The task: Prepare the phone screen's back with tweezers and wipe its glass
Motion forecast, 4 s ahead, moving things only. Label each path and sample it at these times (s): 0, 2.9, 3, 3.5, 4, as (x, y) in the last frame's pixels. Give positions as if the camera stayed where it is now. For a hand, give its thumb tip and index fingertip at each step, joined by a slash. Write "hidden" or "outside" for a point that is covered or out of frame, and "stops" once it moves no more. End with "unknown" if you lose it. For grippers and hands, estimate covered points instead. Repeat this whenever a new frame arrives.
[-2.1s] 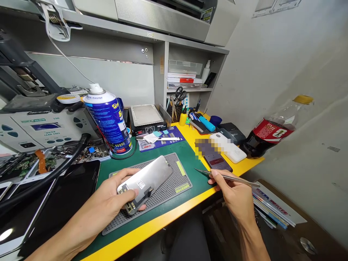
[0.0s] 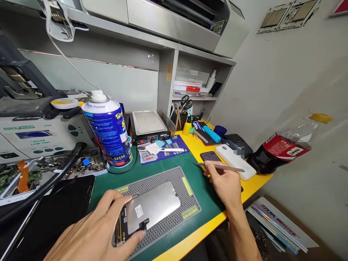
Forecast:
metal tweezers: (220, 167) (215, 152) (215, 153) (164, 164) (159, 168)
right hand: (207, 161)/(204, 164) (202, 147)/(201, 154) (201, 148)/(199, 154) (155, 167)/(152, 173) (145, 178)/(144, 182)

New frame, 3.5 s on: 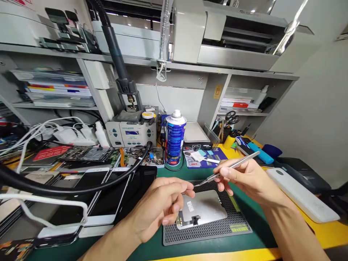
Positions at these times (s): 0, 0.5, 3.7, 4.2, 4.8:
metal tweezers: (228, 169) (222, 171) (239, 154) (239, 154) (242, 154)
left hand: (187, 184)/(193, 189) (190, 190)/(187, 200) outside (161, 243)/(165, 182) (149, 236)/(162, 194)
right hand: (221, 170)/(215, 174) (212, 177)/(207, 179) (231, 151)/(232, 153) (230, 150)/(231, 154) (231, 150)/(235, 155)

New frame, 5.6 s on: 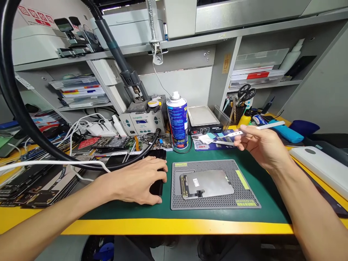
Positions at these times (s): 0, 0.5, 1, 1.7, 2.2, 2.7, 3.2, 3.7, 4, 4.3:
metal tweezers: (250, 130) (251, 130) (208, 154) (173, 158) (172, 157) (172, 158) (206, 145) (235, 130) (231, 136) (232, 138)
left hand: (161, 198)/(167, 187) (145, 194)/(157, 171) (152, 171)/(156, 156) (149, 149)/(154, 147) (152, 201)/(162, 167) (154, 198)/(166, 187) (153, 201)/(164, 191) (143, 212)/(164, 187) (154, 202)/(170, 179) (151, 204)/(168, 177)
right hand: (239, 128)/(240, 132) (239, 128)/(240, 132) (196, 142)/(202, 155) (166, 149)/(165, 154) (164, 150)/(165, 156) (163, 153)/(166, 159) (193, 137)/(201, 156) (226, 122)/(229, 135) (223, 125)/(227, 137) (223, 126)/(227, 139)

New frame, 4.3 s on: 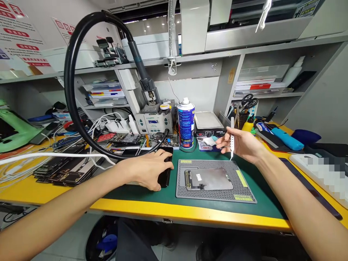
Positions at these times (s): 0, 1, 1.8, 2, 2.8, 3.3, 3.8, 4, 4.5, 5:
phone screen with silver metal back: (208, 179) (208, 179) (208, 179) (208, 179) (209, 178) (208, 177) (210, 175) (214, 176) (218, 177) (215, 168)
metal tweezers: (232, 139) (233, 134) (226, 138) (226, 139) (226, 140) (230, 151) (234, 146) (230, 144) (234, 142) (231, 139)
left hand: (160, 189)/(174, 170) (195, 255)/(194, 247) (193, 187)/(195, 171) (191, 184)/(196, 170) (191, 184)/(197, 161) (192, 184)/(196, 161) (191, 177)/(196, 161) (203, 173)/(203, 169) (216, 190)/(213, 185) (212, 181)/(211, 178)
right hand: (225, 129)/(228, 140) (232, 121)/(229, 135) (220, 140)/(222, 151) (219, 140)/(222, 153) (214, 147)/(213, 157) (215, 158)/(212, 158) (214, 154)/(214, 149) (213, 151)/(213, 144) (216, 151)/(214, 142) (217, 142)/(216, 135)

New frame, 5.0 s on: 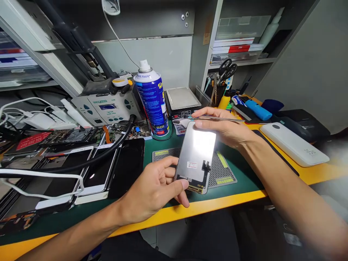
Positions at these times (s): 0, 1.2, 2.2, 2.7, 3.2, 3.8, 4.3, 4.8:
phone screen with silver metal back: (196, 157) (175, 158) (112, 120) (119, 125) (124, 129) (127, 131) stops
metal tweezers: (213, 119) (210, 122) (188, 150) (171, 171) (167, 168) (162, 165) (164, 167) (164, 168)
left hand: (193, 181)/(192, 173) (157, 137)/(196, 147) (66, 104)/(120, 103) (81, 109)/(129, 111) (94, 116)/(133, 114) (100, 116)/(138, 115) stops
right hand: (196, 125)/(193, 116) (187, 122)/(183, 122) unknown

